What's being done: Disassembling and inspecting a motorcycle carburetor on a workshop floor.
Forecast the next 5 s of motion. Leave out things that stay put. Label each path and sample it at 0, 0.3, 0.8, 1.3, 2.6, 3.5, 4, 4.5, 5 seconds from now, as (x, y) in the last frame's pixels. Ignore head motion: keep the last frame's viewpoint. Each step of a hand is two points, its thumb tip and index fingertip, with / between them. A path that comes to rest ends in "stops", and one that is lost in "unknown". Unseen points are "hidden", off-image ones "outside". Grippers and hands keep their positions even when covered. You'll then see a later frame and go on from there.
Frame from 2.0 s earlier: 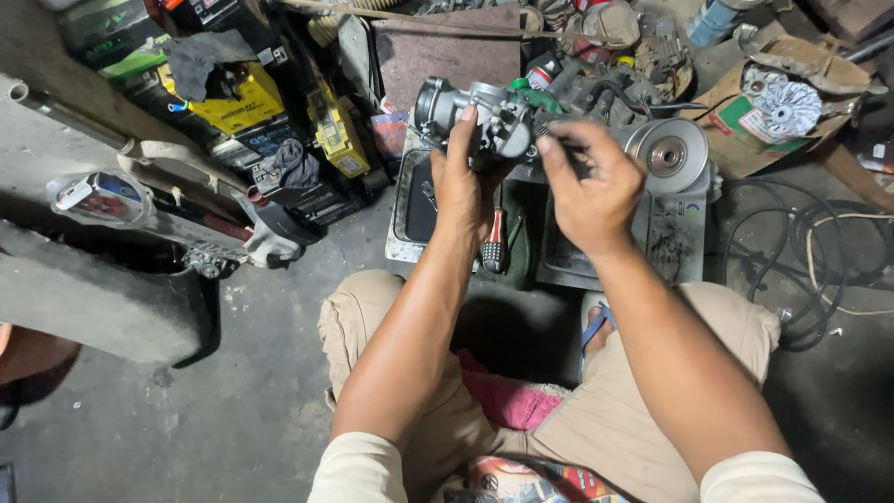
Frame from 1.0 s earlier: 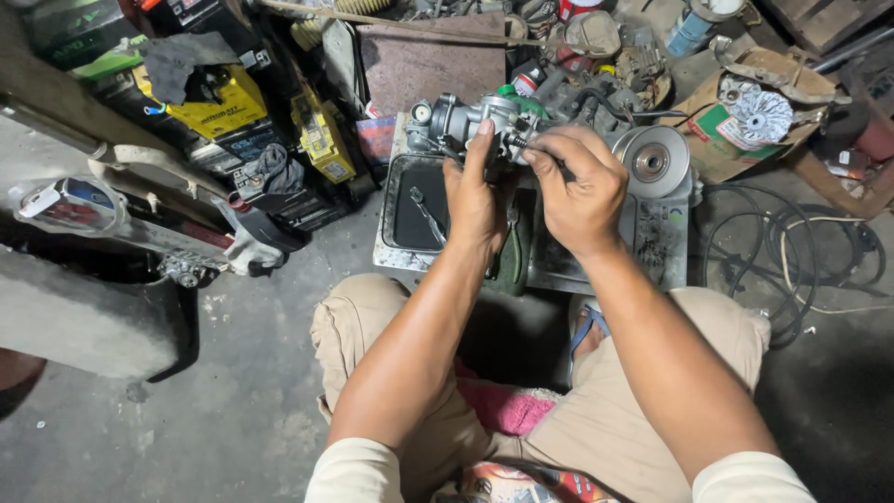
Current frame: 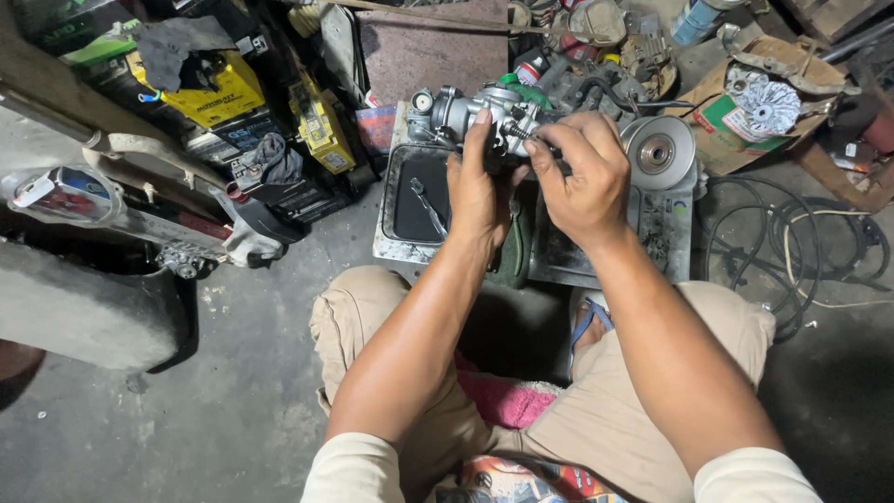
left hand: (484, 105)/(478, 127) (484, 105)/(482, 128) (483, 109)/(484, 129) (485, 106)/(484, 129) (486, 107)/(480, 131) (484, 113)/(456, 142) (484, 116)/(465, 138) stops
right hand: (525, 139)/(536, 131) (522, 144)/(532, 135) (521, 146)/(536, 134) (525, 145)/(535, 138) (525, 144)/(536, 146) (520, 153)/(532, 145) (522, 154)/(532, 151) (518, 164)/(530, 149) (519, 163)/(535, 154)

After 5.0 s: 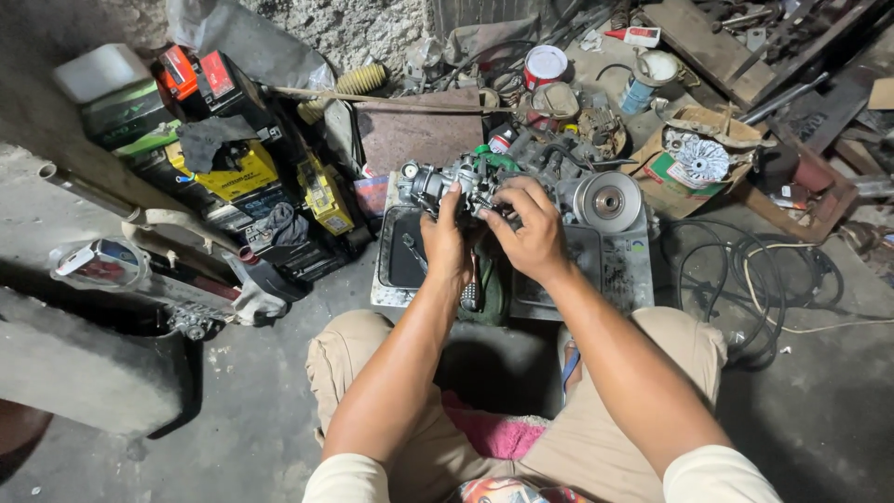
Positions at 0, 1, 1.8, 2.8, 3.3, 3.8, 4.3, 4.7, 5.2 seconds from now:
silver metal carburetor: (458, 191) (458, 188) (436, 182) (383, 172) (391, 173) stops
screwdriver with stars-and-stripes handle: (471, 289) (471, 289) (471, 289) (491, 193) (486, 202) (492, 201) stops
left hand: (453, 178)/(445, 197) (456, 177)/(445, 194) (432, 166)/(427, 186) (372, 154)/(384, 175) (381, 154)/(391, 174) (391, 155)/(385, 173) (387, 156)/(382, 181) (384, 157)/(382, 183) (386, 158)/(380, 188)
right hand: (482, 209)/(495, 201) (483, 204)/(494, 203) (494, 236)/(499, 229) (517, 216)/(511, 194) (507, 215)/(511, 201) (528, 197)/(529, 187) (536, 195)/(529, 190) (531, 198)/(529, 189) (535, 188)/(527, 207)

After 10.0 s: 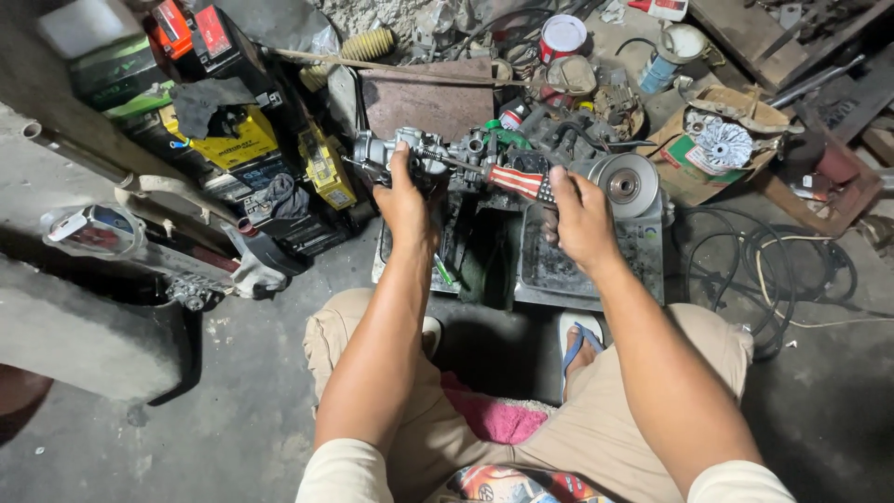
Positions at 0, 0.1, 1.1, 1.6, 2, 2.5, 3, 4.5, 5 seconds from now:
right hand: (555, 170)/(543, 194) (545, 179)/(544, 179) (549, 176)/(542, 199) (541, 181)/(542, 186) (541, 179)/(539, 181) (541, 183)/(544, 182) (544, 178)/(534, 192) (547, 180)/(544, 176) (546, 180)/(540, 183)

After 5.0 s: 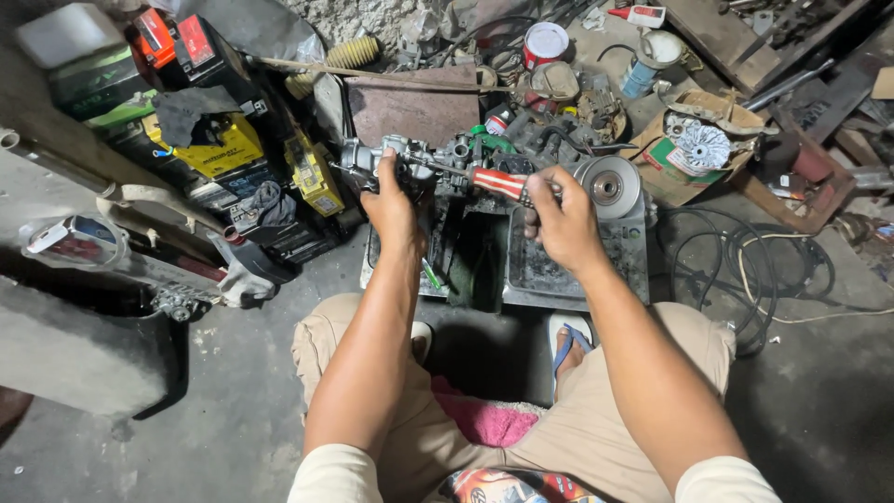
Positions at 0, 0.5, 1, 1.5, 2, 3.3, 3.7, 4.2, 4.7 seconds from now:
right hand: (532, 184)/(526, 187) (524, 188)/(527, 183) (525, 188)/(527, 184) (528, 183)/(525, 191) (526, 184)/(524, 181) (515, 193)/(525, 184) (513, 194)/(519, 189) (521, 189)/(519, 194) (530, 178)/(523, 198)

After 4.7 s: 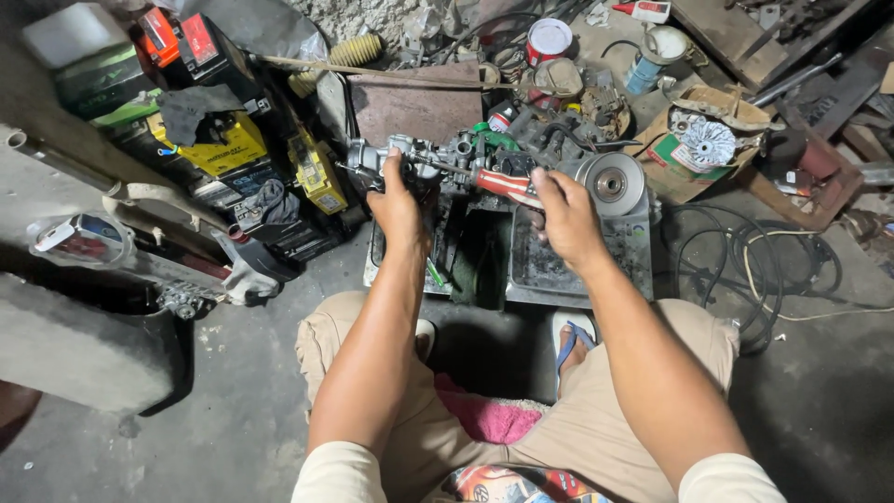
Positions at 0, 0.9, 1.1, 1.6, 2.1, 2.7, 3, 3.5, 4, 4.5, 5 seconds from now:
right hand: (535, 174)/(527, 194) (528, 183)/(531, 182) (514, 191)/(524, 185) (530, 177)/(528, 190) (535, 176)/(530, 187) (525, 184)/(529, 186) (527, 186)/(532, 174) (524, 188)/(529, 183) (526, 184)/(526, 188) (538, 173)/(534, 186) (536, 174)/(532, 184)

